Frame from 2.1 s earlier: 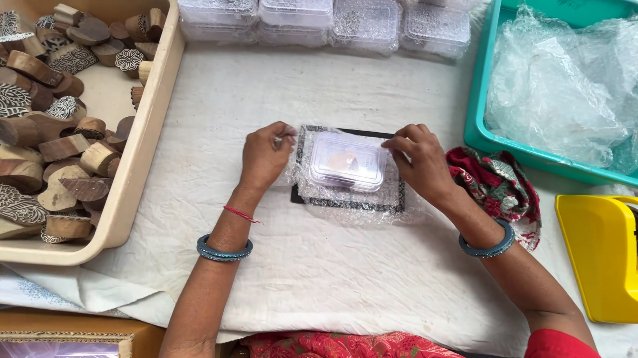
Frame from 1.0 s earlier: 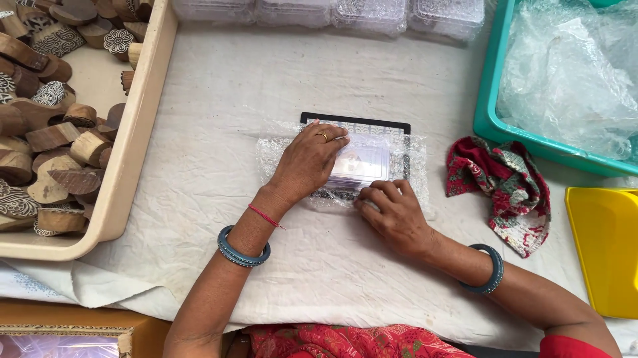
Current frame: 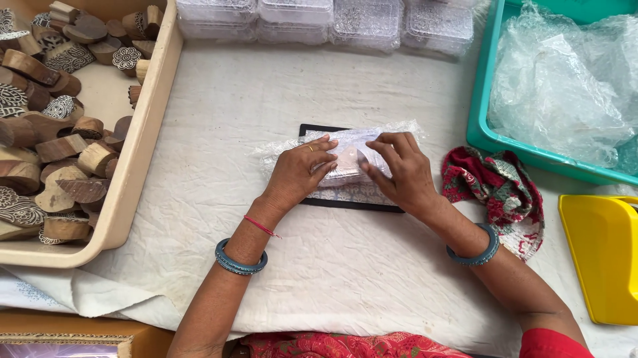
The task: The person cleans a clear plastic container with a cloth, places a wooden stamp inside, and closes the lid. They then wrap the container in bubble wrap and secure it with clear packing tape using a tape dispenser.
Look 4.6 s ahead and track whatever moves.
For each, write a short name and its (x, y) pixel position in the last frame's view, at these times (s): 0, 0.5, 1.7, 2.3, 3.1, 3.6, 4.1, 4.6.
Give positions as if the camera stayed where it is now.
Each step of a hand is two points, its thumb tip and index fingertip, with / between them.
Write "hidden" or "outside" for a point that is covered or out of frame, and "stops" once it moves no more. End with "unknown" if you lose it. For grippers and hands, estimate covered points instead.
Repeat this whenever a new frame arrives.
left hand: (335, 165)/(334, 161) (307, 154)/(313, 140) (347, 153)/(344, 138) (356, 166)/(340, 145) (343, 157)/(339, 149) (343, 156)/(338, 143) (342, 157)/(337, 125) (340, 155)/(344, 142)
right hand: (362, 164)/(370, 144) (345, 165)/(347, 130) (359, 156)/(354, 126) (388, 160)/(392, 158) (355, 173)/(357, 133) (360, 169)/(363, 131) (357, 169)/(353, 139) (363, 162)/(360, 137)

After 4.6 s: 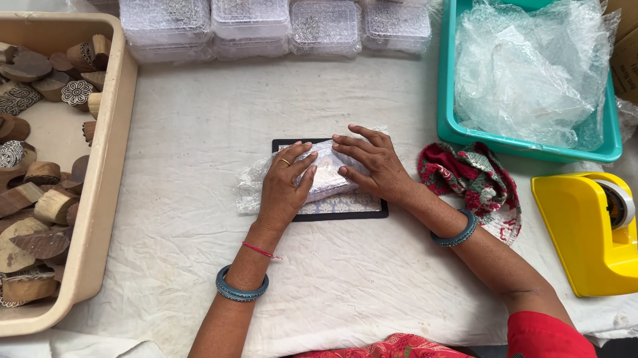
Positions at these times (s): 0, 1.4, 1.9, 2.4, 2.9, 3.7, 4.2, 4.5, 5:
clear plastic container with wooden stamp: (325, 170) (335, 169) (334, 171) (335, 171) (339, 172) (330, 173) stops
strip of clear tape: hidden outside outside outside outside (340, 152) (335, 159) stops
right hand: (340, 173)/(335, 148) outside outside outside outside (337, 144)/(347, 150) (332, 156)/(339, 149) stops

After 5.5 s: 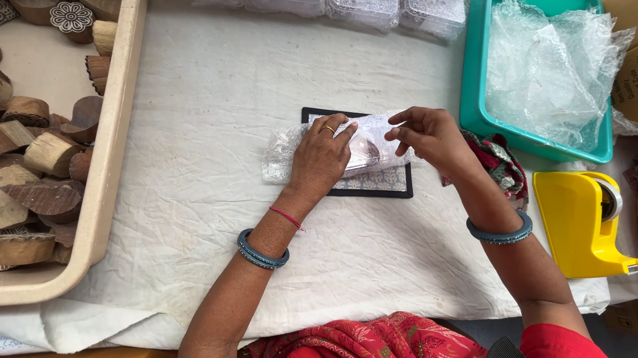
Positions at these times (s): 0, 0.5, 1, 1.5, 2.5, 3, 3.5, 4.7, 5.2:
bubble wrap sheet: (346, 148) (347, 147) (346, 148) (345, 148) (343, 147) (345, 147) (351, 145) (333, 147) (331, 147)
left hand: (346, 145)/(353, 126) (346, 144)/(352, 125) (346, 145)/(352, 126) (346, 144)/(352, 125) (357, 151)/(356, 133) (356, 150)/(356, 133) (356, 138)/(354, 115) (395, 160)/(384, 120) (394, 161)/(383, 120)
right hand: (396, 130)/(391, 122) (401, 144)/(385, 126) (379, 148)/(369, 139) (377, 145)/(373, 140) (378, 155)/(377, 151) (398, 169)/(384, 162) (425, 154)/(429, 138) (397, 121)/(405, 103) (391, 126)/(403, 111)

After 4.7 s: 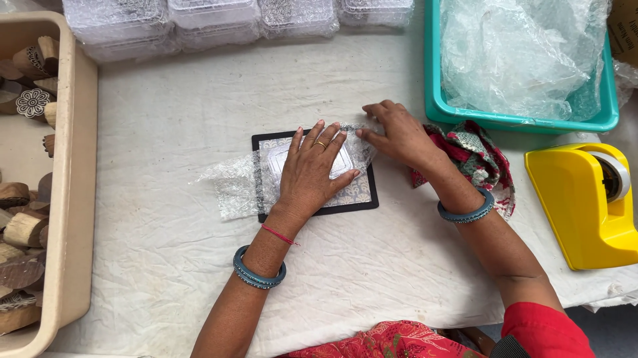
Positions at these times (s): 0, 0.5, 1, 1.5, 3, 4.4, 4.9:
bubble wrap sheet: (297, 171) (296, 171) (288, 174) (288, 174) (284, 174) (284, 178) (284, 181)
left hand: (360, 175)/(343, 135) (359, 175)/(343, 136) (361, 180)/(332, 114) (331, 167)/(336, 124) (349, 191)/(335, 158) (349, 198)/(332, 162) (353, 191)/(332, 157)
right hand: (359, 133)/(366, 112) (353, 139)/(368, 120) (344, 142)/(346, 137) (343, 139)/(333, 139) (342, 166)/(327, 141) (343, 163)/(326, 150) (340, 162)/(322, 131)

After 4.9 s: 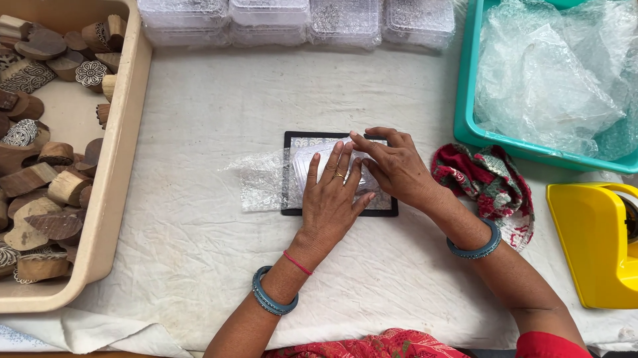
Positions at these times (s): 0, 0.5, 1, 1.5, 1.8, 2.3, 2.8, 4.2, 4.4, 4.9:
strip of clear tape: hidden hidden outside outside outside outside outside (345, 156) (345, 156) hidden
left hand: (373, 193)/(358, 159) (363, 202)/(357, 168) stops
right hand: (364, 165)/(352, 133) (544, 199)/(545, 185) outside outside outside outside outside (346, 158)/(351, 153) (343, 158)/(352, 153) (379, 142)/(390, 123)

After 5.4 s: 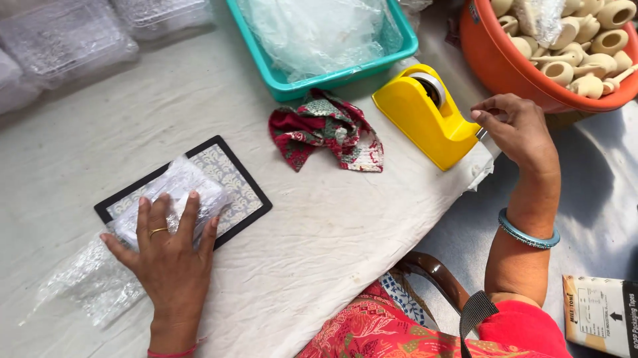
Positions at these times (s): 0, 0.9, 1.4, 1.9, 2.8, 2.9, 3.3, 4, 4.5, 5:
clear plastic container with wooden stamp: (167, 207) (159, 203) (163, 202) (154, 205) (150, 213) (149, 213) (153, 209) (138, 234) (145, 225) (148, 232)
bubble wrap sheet: (139, 237) (132, 234) (134, 232) (128, 232) (122, 240) (121, 240) (125, 237) (104, 263) (118, 248) (121, 251)
strip of clear tape: (471, 117) (480, 137) (484, 139) (395, 154) (176, 191) (177, 190) (180, 186) hidden hidden hidden
left hand: (218, 224)/(199, 200) (203, 223)/(186, 213) (203, 220)/(188, 212) (201, 212)/(178, 197) (201, 214)/(176, 201) (199, 214)/(174, 201) (197, 214)/(175, 202) outside (142, 299)/(112, 280) (142, 296)/(107, 280)
right hand: (475, 115)/(479, 108) (484, 136)/(483, 141) (485, 139)/(484, 141) (401, 135)/(401, 134) (178, 189)/(181, 184) (178, 188)/(182, 181) (179, 191)/(201, 166) (146, 237)/(135, 216) (107, 261)/(75, 225) (154, 300)/(111, 277)

